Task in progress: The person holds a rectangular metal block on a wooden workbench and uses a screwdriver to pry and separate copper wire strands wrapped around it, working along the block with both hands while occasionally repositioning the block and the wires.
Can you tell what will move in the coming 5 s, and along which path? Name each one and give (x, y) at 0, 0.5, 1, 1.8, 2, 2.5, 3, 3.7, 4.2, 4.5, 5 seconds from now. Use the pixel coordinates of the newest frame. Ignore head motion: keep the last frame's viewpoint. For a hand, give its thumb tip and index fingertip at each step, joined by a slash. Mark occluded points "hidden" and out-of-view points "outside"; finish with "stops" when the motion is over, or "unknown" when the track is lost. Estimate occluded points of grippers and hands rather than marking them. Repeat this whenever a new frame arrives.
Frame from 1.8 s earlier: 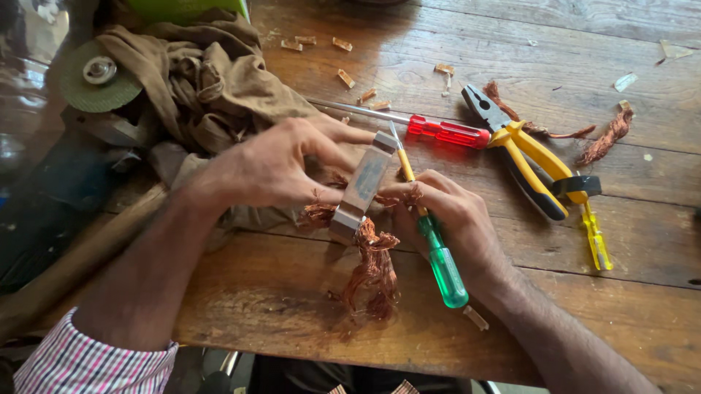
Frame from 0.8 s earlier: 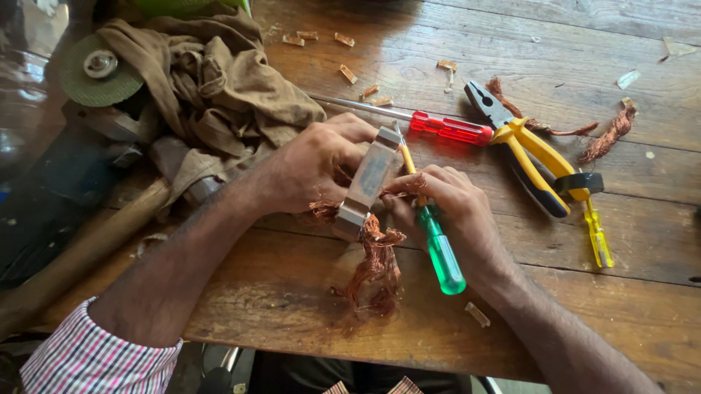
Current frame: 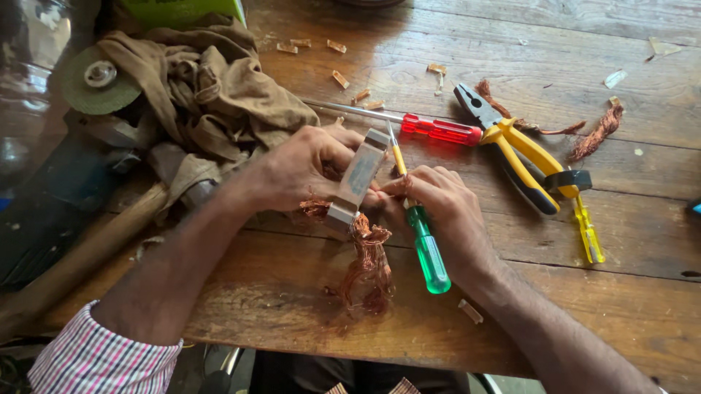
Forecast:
green-handled screwdriver: (415, 213) (413, 217) (412, 219) (407, 218) (411, 217) (412, 219) (405, 223) (411, 217) (411, 229) (404, 227) (497, 199)
metal block with copper windings: (358, 180) (357, 180) (354, 181) (354, 177) (356, 178) (356, 180) (347, 181) (357, 179) (357, 192) (351, 198) (356, 180)
left hand: (367, 213)/(376, 190) (352, 205)/(368, 176) (340, 202)/(353, 177) (355, 202)/(372, 176) (353, 201)/(370, 177) (337, 192)/(326, 186) (329, 192)/(312, 184) (334, 182)/(322, 180) (340, 187)/(325, 187) (346, 193)/(325, 190) (339, 184)/(339, 167)
right hand: (383, 204)/(386, 193) (386, 210)/(379, 197) (388, 219)/(375, 196) (383, 210)/(379, 194) (384, 219)/(375, 197) (393, 227)/(373, 199) (383, 231)/(371, 201) (390, 224)/(374, 202) (403, 232)/(376, 205) (387, 230)/(371, 199) (436, 185)/(427, 167)

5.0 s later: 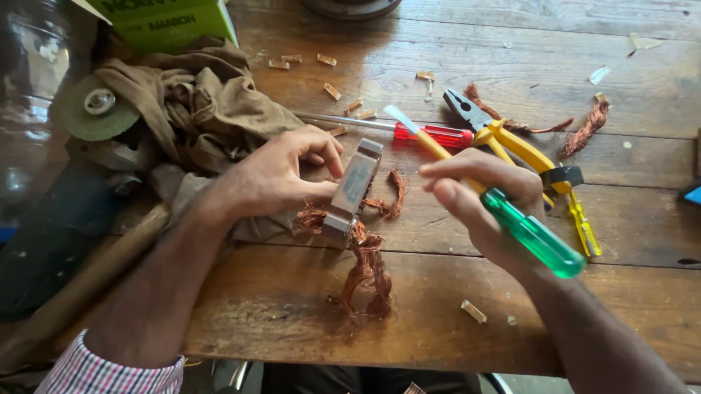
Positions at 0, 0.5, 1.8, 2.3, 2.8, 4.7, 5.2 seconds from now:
green-handled screwdriver: (492, 199) (511, 275) (443, 285) (440, 281) (482, 288) outside (536, 207)
left hand: (337, 193)/(336, 177) (333, 190)/(341, 169) (345, 195)/(370, 162) (349, 194)/(370, 159) (353, 189)/(368, 158) (343, 185)/(365, 152) (339, 192)/(359, 161)
right hand: (432, 189)/(422, 172) (450, 205)/(458, 195) (390, 240)/(383, 222) (390, 242)/(380, 224) (433, 249)/(420, 228) outside (514, 155)/(493, 132)

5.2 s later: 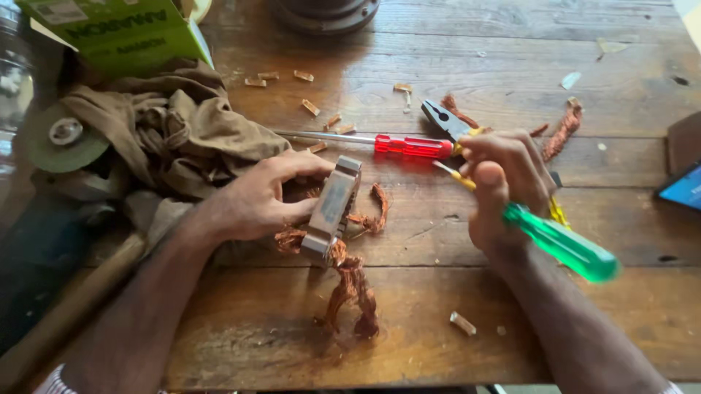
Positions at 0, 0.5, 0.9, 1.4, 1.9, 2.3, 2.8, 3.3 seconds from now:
green-handled screwdriver: (517, 214) (515, 226) (554, 210) (540, 226) (539, 227) (535, 228) (549, 223) outside
right hand: (492, 166)/(471, 141) (489, 186)/(454, 157) (528, 168)/(477, 188) (511, 184)/(467, 209) (508, 188)/(468, 207) (501, 189)/(463, 210) (529, 176)/(478, 204) outside

